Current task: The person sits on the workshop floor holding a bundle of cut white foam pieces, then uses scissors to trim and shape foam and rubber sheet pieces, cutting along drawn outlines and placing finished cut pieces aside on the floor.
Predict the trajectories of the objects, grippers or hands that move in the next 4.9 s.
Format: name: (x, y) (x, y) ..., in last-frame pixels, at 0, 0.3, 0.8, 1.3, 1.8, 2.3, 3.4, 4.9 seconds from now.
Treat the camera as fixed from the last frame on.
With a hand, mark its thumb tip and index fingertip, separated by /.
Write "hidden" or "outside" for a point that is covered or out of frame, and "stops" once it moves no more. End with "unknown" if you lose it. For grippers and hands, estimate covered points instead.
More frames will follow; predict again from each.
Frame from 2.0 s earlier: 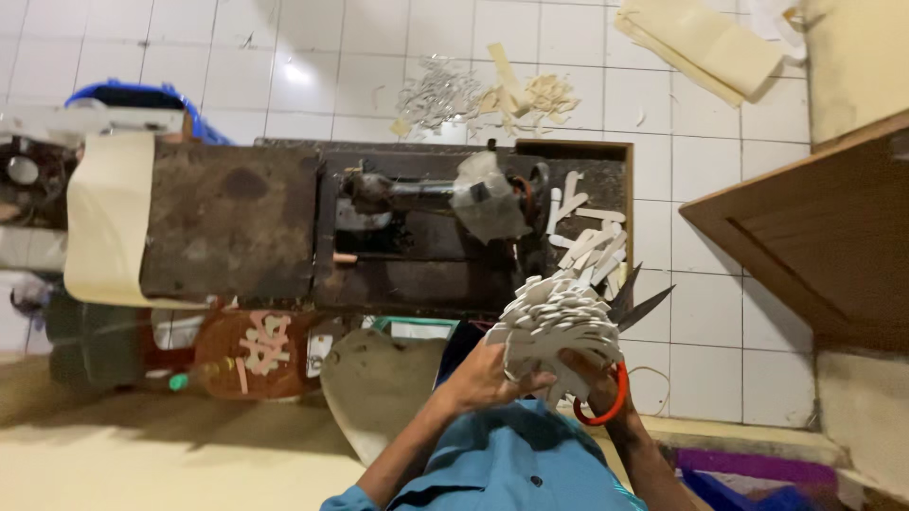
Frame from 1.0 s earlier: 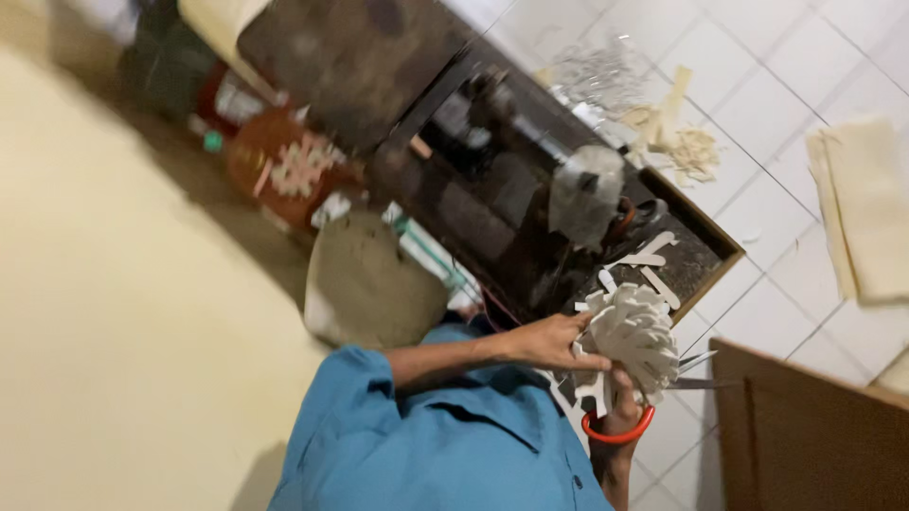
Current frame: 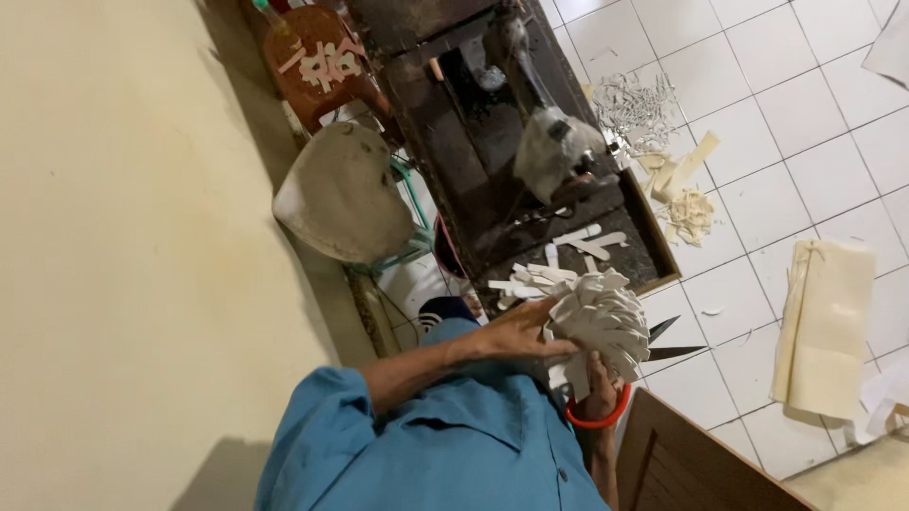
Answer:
red-handled scissors: (622, 369) (666, 407) (706, 417) (696, 424) (682, 407) (710, 365) outside outside
bundle of cut white foam pieces: (596, 326) (638, 379) (670, 384) (663, 395) (647, 367) (680, 314) outside outside
left hand: (571, 352)/(580, 297) (610, 438)/(609, 366) (559, 498)/(574, 446) (497, 392)/(478, 391) (614, 396)/(608, 368) (677, 348)/(659, 323) outside outside
right hand: (596, 361)/(587, 351) (640, 402)/(630, 390) (687, 409)/(669, 404) (678, 421)/(646, 393) (659, 395)/(645, 390) (684, 355)/(670, 337) outside outside

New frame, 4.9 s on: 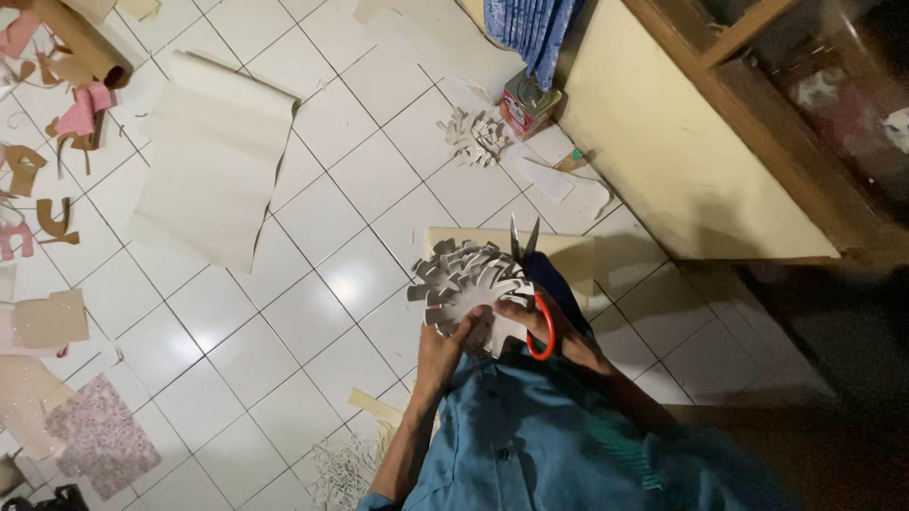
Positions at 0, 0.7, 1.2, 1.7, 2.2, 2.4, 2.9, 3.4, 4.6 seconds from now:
red-handled scissors: (531, 288) (536, 163) (513, 122) (499, 132) (485, 136) (479, 141) (461, 148) (493, 153) (387, 234)
bundle of cut white foam pieces: (472, 291) (487, 116) (446, 77) (400, 64) (411, 86) (422, 101) (437, 128) (460, 140) (458, 157)
left hand: (477, 311)/(459, 299) (486, 167)/(476, 168) (458, 121)/(456, 128) (417, 113)/(418, 115) (421, 121)/(419, 124) (431, 124)/(432, 127) (449, 138)/(431, 142) (471, 145)/(462, 152) (431, 275)/(397, 289)
right hand: (496, 309)/(502, 313) (511, 178)/(515, 150) (482, 131)/(493, 140) (473, 140)/(481, 132) (473, 141)/(483, 134) (478, 147)/(478, 132) (450, 148)/(453, 129) (482, 150)/(492, 143) (390, 245)/(388, 233)

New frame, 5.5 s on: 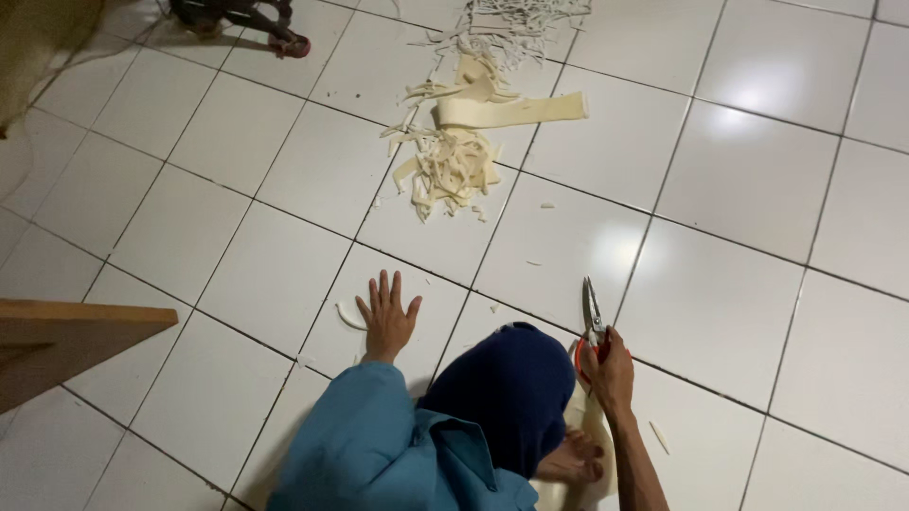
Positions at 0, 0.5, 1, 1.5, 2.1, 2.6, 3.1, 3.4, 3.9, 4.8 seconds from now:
red-handled scissors: (594, 334) (532, 277) (508, 267) (464, 222) (409, 155) (417, 166) (424, 151) (415, 157) (427, 148) outside
left hand: (425, 291)/(397, 260) (417, 287)/(392, 261) (407, 294)/(398, 266) (409, 271)/(394, 261) (388, 272)/(389, 269) (404, 281)/(389, 272) (399, 255)/(389, 248) (410, 219)/(404, 232) (416, 205)/(391, 216) (413, 17)/(414, 25)
right hand: (582, 338)/(609, 316) (527, 285)/(541, 258) (501, 277)/(516, 252) (454, 229)/(468, 215) (404, 164)/(404, 145) (414, 173)/(418, 155) (415, 150)/(415, 142) (395, 163)/(396, 154) (404, 165)/(399, 156) outside/(405, 18)

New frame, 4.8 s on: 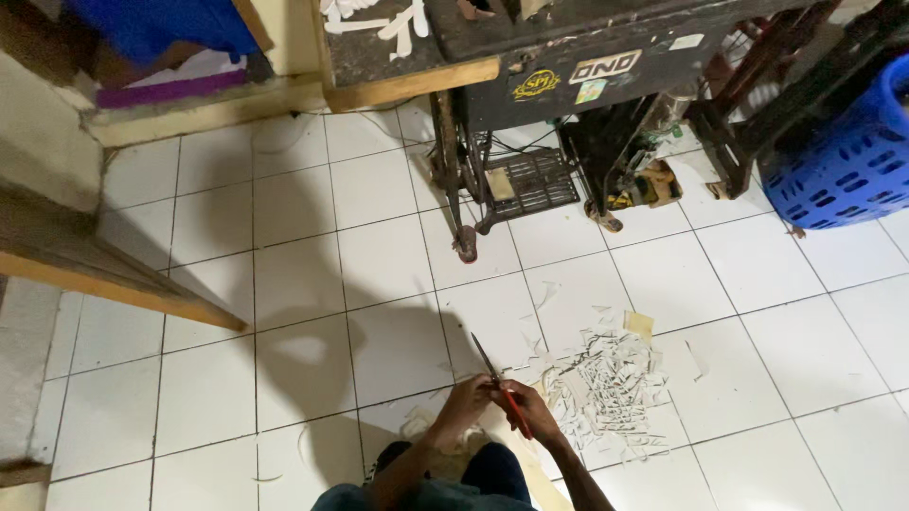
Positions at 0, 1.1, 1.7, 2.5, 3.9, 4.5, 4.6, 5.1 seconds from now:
red-handled scissors: (500, 386) (528, 230) (619, 173) outside (885, 42) (877, 85) (859, 89) (800, 204)
left hand: (497, 390)/(500, 384) (422, 116)/(407, 104) (436, 162)/(414, 145) outside (826, 11)/outside outside outside (812, 7)/outside
right hand: (490, 391)/(490, 390) (505, 231)/(516, 236) (605, 164)/(613, 184) outside/(906, 109) (890, 13)/(863, 63) (881, 57)/(860, 104) (862, 63)/(851, 104) (799, 179)/(790, 222)

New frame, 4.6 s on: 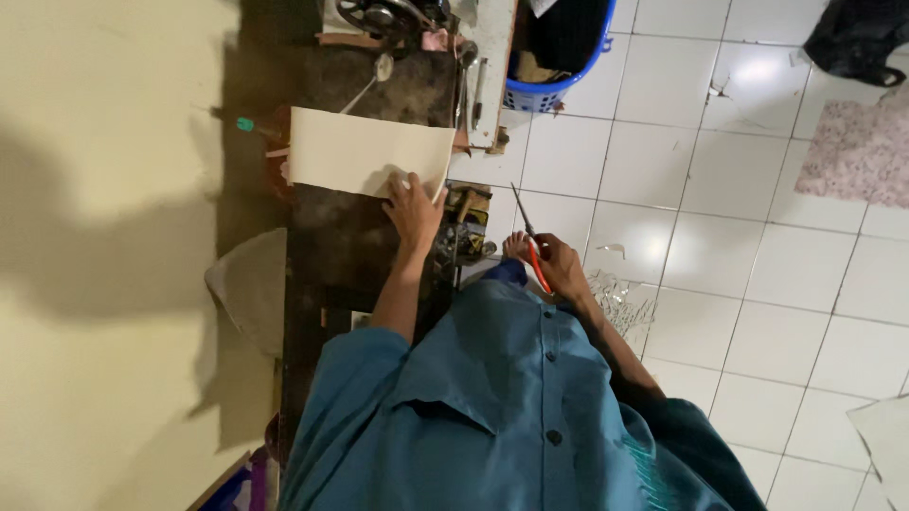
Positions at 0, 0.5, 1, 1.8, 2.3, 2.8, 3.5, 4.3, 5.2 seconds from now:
red-handled scissors: (533, 244) (587, 321) (642, 409) (674, 449) outside outside outside outside outside
left hand: (447, 184)/(410, 165) (466, 256)/(446, 238) (511, 366)/(506, 356) (682, 441)/(673, 433) outside outside outside outside outside
right hand: (521, 247)/(535, 236) (576, 327)/(592, 318) (630, 403)/(631, 412) (663, 465)/(691, 459) outside outside outside outside outside

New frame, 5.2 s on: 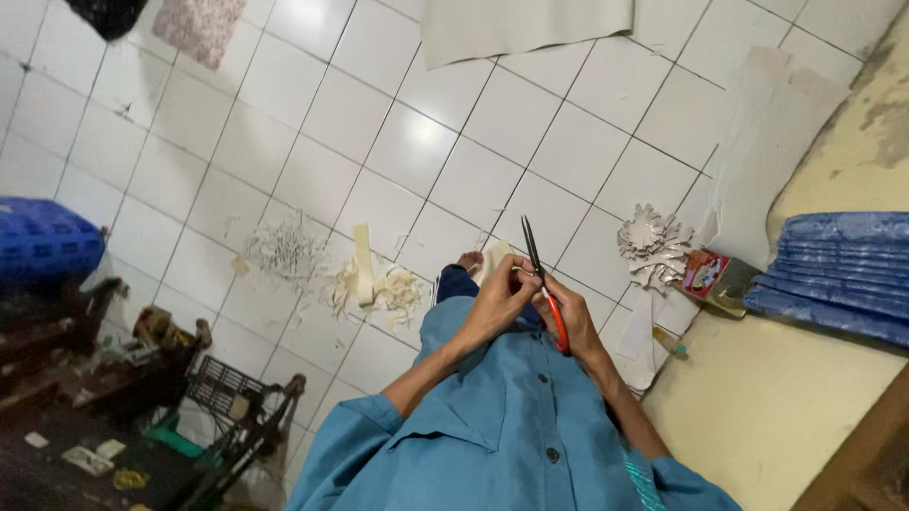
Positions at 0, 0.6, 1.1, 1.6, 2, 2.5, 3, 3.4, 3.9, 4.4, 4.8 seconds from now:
red-handled scissors: (544, 287) (440, 270) (413, 267) (414, 267) (409, 286) (370, 299) (353, 302) (378, 289) (483, 290) (481, 252) (546, 221)
left hand: (535, 278)/(531, 270) (434, 272)/(427, 262) (409, 265)/(398, 256) (406, 265)/(400, 263) (400, 287)/(395, 283) (358, 297)/(356, 293) (350, 281)/(353, 276) (369, 266)/(378, 267) (481, 277)/(482, 277) (481, 236)/(482, 237) (554, 204)/(549, 206)
right hand: (532, 294)/(532, 265) (434, 285)/(440, 255) (404, 279)/(406, 248) (404, 280)/(400, 260) (400, 299)/(395, 278) (357, 308)/(359, 291) (355, 324)/(356, 287) (468, 312)/(469, 337) (535, 346)/(528, 362) (545, 312)/(549, 321) (582, 240)/(588, 228)

